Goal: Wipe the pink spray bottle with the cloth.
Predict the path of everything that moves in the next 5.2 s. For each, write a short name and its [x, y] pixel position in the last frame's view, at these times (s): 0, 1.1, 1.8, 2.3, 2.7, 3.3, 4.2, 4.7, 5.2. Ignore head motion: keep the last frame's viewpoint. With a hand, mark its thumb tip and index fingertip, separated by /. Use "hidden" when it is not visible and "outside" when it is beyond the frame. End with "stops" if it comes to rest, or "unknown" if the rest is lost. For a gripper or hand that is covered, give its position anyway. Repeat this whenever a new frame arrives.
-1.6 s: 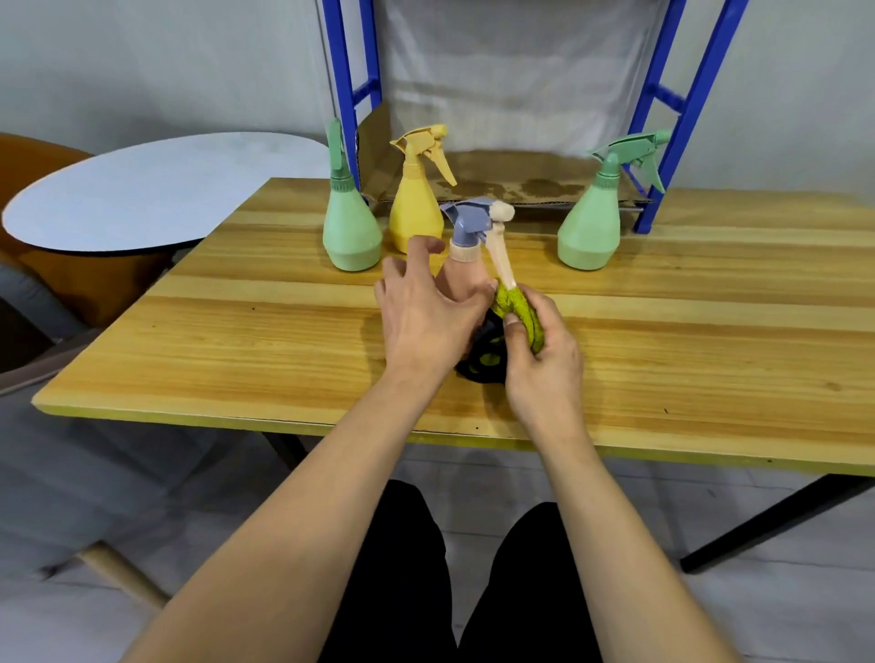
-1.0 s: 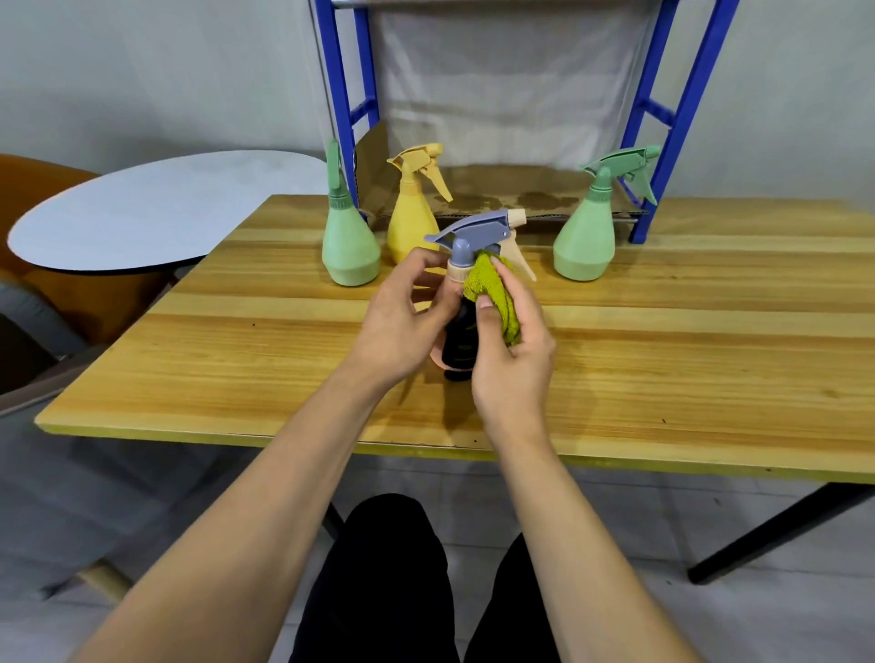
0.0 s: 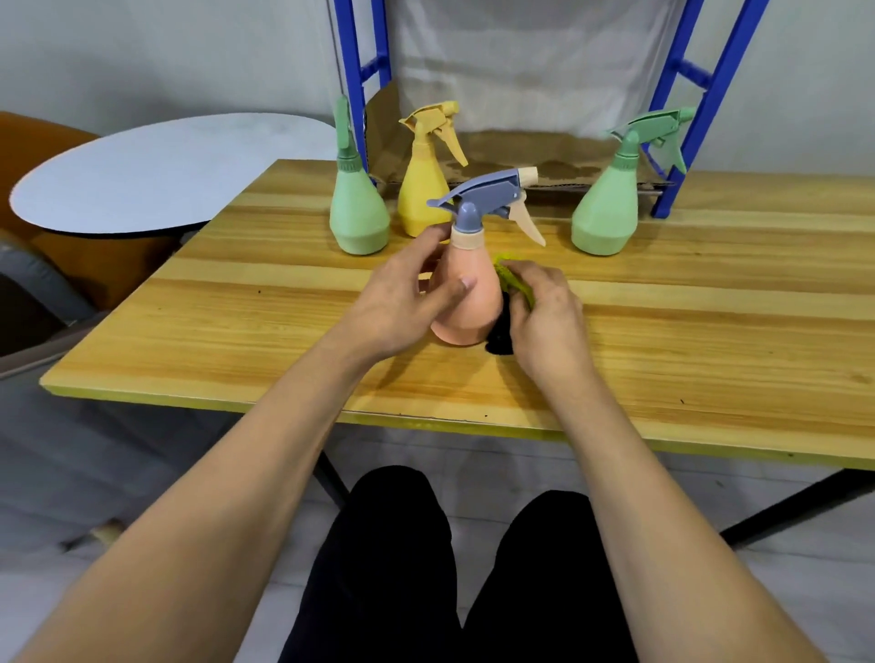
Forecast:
pink spray bottle: [468, 271] [447, 274] [445, 279] [447, 263] [436, 272] [440, 264] [451, 267] [461, 259] [522, 204]
yellow-green cloth with black trim: [509, 301] [504, 323] [506, 322] [489, 335] [489, 331] [496, 334] [502, 319] [529, 334] [569, 314]
left hand: [468, 278]/[458, 237] [458, 286]/[435, 243] [442, 309]/[432, 256] [486, 283]/[426, 257] [443, 298]/[425, 246] [463, 294]/[411, 242] [455, 305]/[427, 247] [464, 315]/[436, 241] [514, 261]/[487, 199]
right hand: [519, 299]/[504, 265] [499, 333]/[507, 302] [501, 329]/[511, 297] [478, 346]/[492, 318] [483, 340]/[496, 311] [493, 333]/[512, 308] [512, 310]/[513, 280] [518, 339]/[520, 301] [558, 314]/[566, 283]

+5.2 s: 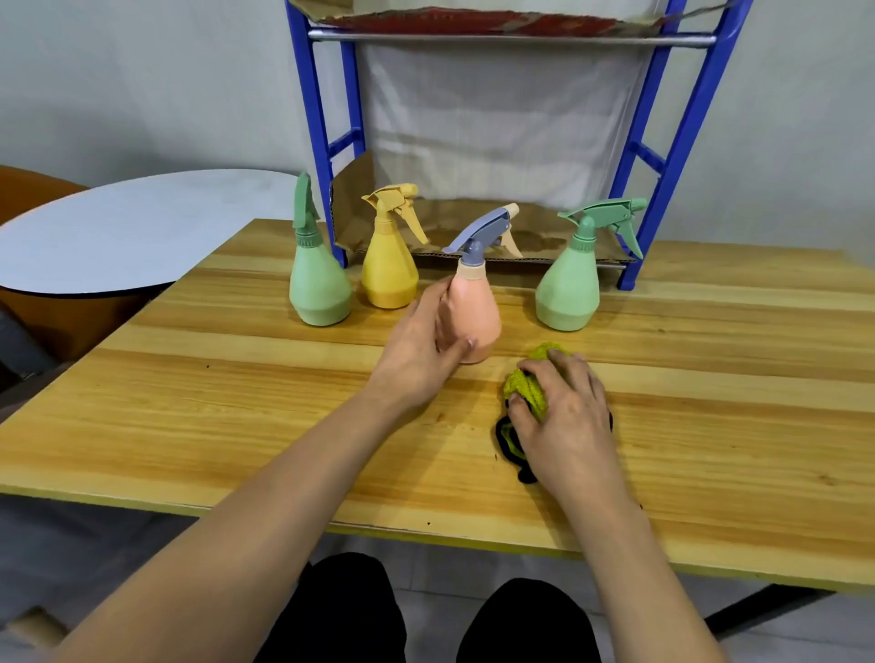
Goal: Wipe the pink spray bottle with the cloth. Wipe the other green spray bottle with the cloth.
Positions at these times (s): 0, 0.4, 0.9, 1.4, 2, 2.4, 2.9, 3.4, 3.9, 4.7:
pink spray bottle: [470, 295] [501, 266] [471, 275] stops
green spray bottle: [316, 264] [316, 264] [316, 264] [317, 254] [324, 308] [365, 360] [368, 362] [368, 363] [373, 363] [369, 378]
yellow-green cloth with black trim: [526, 401] [527, 393] [512, 390] [472, 385] [470, 386] [479, 391] [438, 314] [416, 332] [468, 390] [323, 306]
left hand: [472, 342]/[445, 278] [500, 313]/[475, 258] [383, 316]/[373, 298] [335, 251]/[295, 230] [323, 308]/[305, 270] [357, 363]/[352, 322] [365, 366]/[357, 324] [360, 376]/[355, 324] [361, 372]/[353, 320] [367, 392]/[353, 340]
right hand: [515, 400]/[524, 366] [514, 393]/[520, 361] [498, 390]/[507, 362] [460, 389]/[473, 350] [460, 394]/[475, 359] [479, 380]/[487, 354] [439, 288]/[449, 266] [395, 321]/[413, 296] [461, 363]/[479, 338] [280, 319]/[320, 277]

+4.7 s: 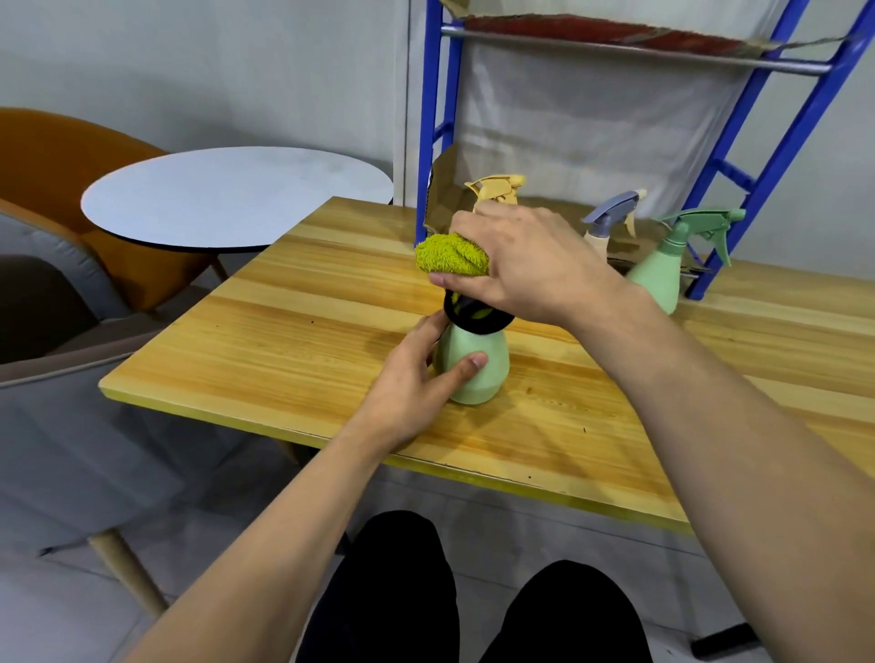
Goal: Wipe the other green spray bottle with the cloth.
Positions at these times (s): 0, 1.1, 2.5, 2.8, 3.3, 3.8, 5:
green spray bottle: [474, 344] [478, 332] [480, 327] [477, 327] [481, 326] [479, 325] [491, 325]
yellow-green cloth with black trim: [462, 271] [541, 254] [526, 354] [506, 338] [517, 366] [508, 345] [522, 355]
left hand: [479, 355]/[469, 307] [484, 357]/[464, 300] [480, 315]/[474, 281] [479, 320]/[474, 282] [478, 319]/[469, 279] [483, 319]/[469, 279] [488, 333]/[482, 294]
right hand: [430, 276]/[458, 245] [549, 213]/[542, 225] [538, 330]/[536, 317] [515, 326]/[514, 303] [526, 347]/[521, 323] [520, 329]/[515, 300] [533, 349]/[532, 318]

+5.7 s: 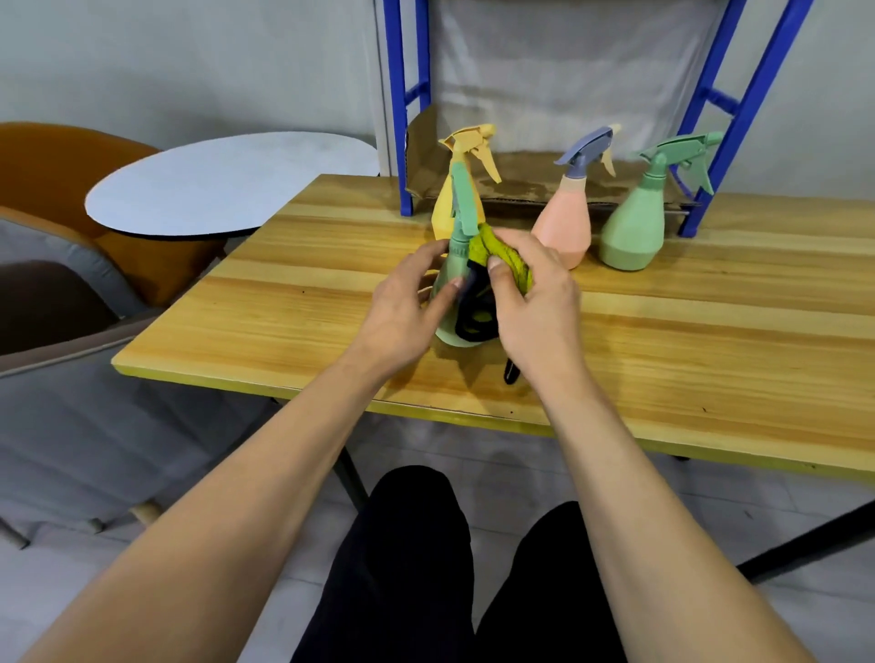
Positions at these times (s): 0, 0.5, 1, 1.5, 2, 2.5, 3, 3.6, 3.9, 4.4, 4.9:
yellow-green cloth with black trim: [488, 278] [492, 319] [490, 324] [485, 281] [489, 312] [484, 323] [486, 318] [493, 321] [487, 300] [490, 319] [487, 321]
left hand: [461, 278]/[449, 239] [459, 274]/[433, 247] [465, 272]/[434, 246] [447, 298]/[443, 263] [448, 291]/[437, 255] [451, 287]/[435, 250] [441, 258]/[432, 227] [440, 265]/[441, 241] [450, 266]/[443, 244] [450, 266]/[441, 241] [450, 267]/[436, 233]
right hand: [498, 261]/[492, 233] [496, 327]/[506, 275] [499, 325]/[497, 283] [493, 274]/[488, 244] [498, 299]/[490, 271] [494, 316]/[488, 285] [486, 318]/[507, 285] [494, 309]/[492, 277] [489, 292]/[490, 260] [497, 313]/[501, 282] [494, 304]/[493, 275]

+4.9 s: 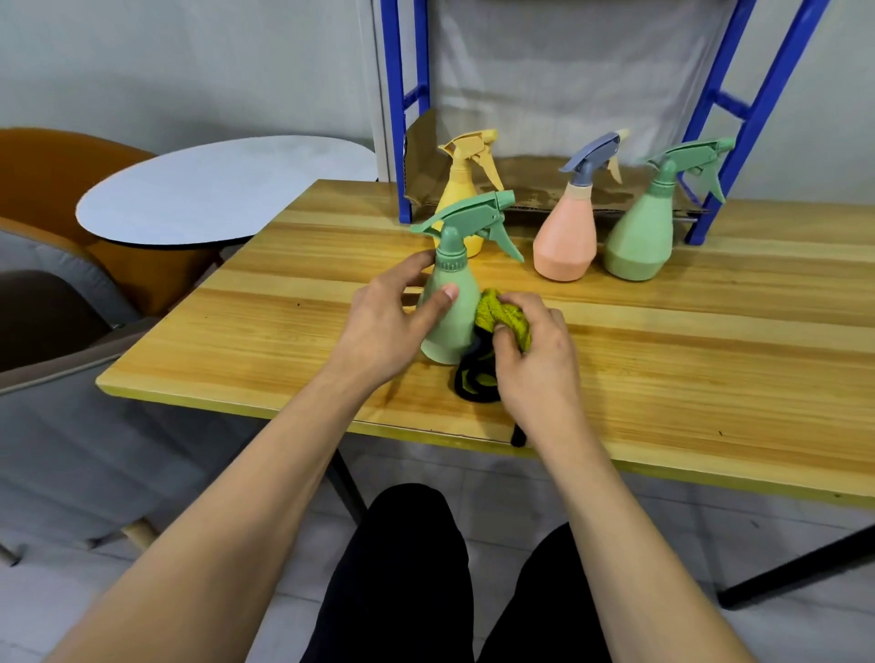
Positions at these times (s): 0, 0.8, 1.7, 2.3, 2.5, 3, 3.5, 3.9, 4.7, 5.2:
green spray bottle: [450, 287] [436, 267] [447, 297] [441, 294] [448, 300] [455, 314] [460, 300] [458, 305] [460, 301] [451, 298]
yellow-green cloth with black trim: [492, 339] [510, 315] [495, 341] [474, 293] [493, 336] [451, 196] [458, 178] [428, 182] [509, 306] [510, 351]
left hand: [453, 283]/[438, 247] [432, 265]/[432, 256] [475, 289]/[438, 271] [446, 316]/[440, 264] [456, 313]/[442, 264] [484, 319]/[452, 279] [483, 316]/[450, 281] [480, 321]/[452, 280] [475, 317]/[451, 275] [475, 308]/[433, 273]
right hand: [499, 321]/[497, 290] [513, 266]/[518, 277] [491, 332]/[492, 300] [474, 288]/[482, 245] [497, 321]/[495, 291] [427, 220]/[463, 164] [447, 148]/[485, 138] [425, 208]/[443, 148] [503, 288]/[485, 268] [500, 360]/[497, 324]

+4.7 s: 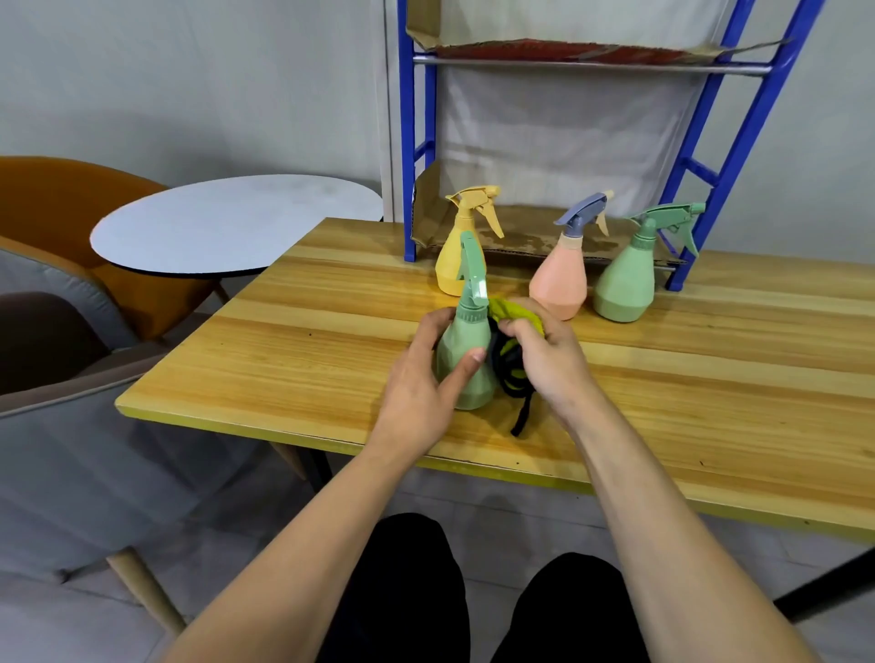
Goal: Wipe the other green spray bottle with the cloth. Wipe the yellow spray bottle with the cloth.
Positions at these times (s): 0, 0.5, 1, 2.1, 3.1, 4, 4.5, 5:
green spray bottle: [469, 336] [464, 335] [454, 334] [537, 304] [577, 272] stops
yellow spray bottle: [458, 242] [458, 242] [458, 242] [458, 242] [458, 242] [458, 269] [464, 325] [470, 333]
yellow-green cloth with black trim: [511, 342] [511, 384] [500, 385] [627, 379] [546, 371] [527, 366] [549, 368] [532, 317]
left hand: [481, 351]/[459, 313] [481, 342]/[443, 310] [469, 351]/[435, 322] [536, 348]/[498, 299] [481, 292]/[474, 273] [467, 274]/[444, 249] [485, 338]/[448, 307] [478, 332]/[468, 291]
right hand: [506, 326]/[491, 308] [501, 391]/[498, 358] [492, 388]/[503, 358] [617, 391]/[632, 359] [533, 389]/[541, 350] [514, 388]/[519, 346] [558, 358]/[562, 328] [532, 289]/[542, 268]

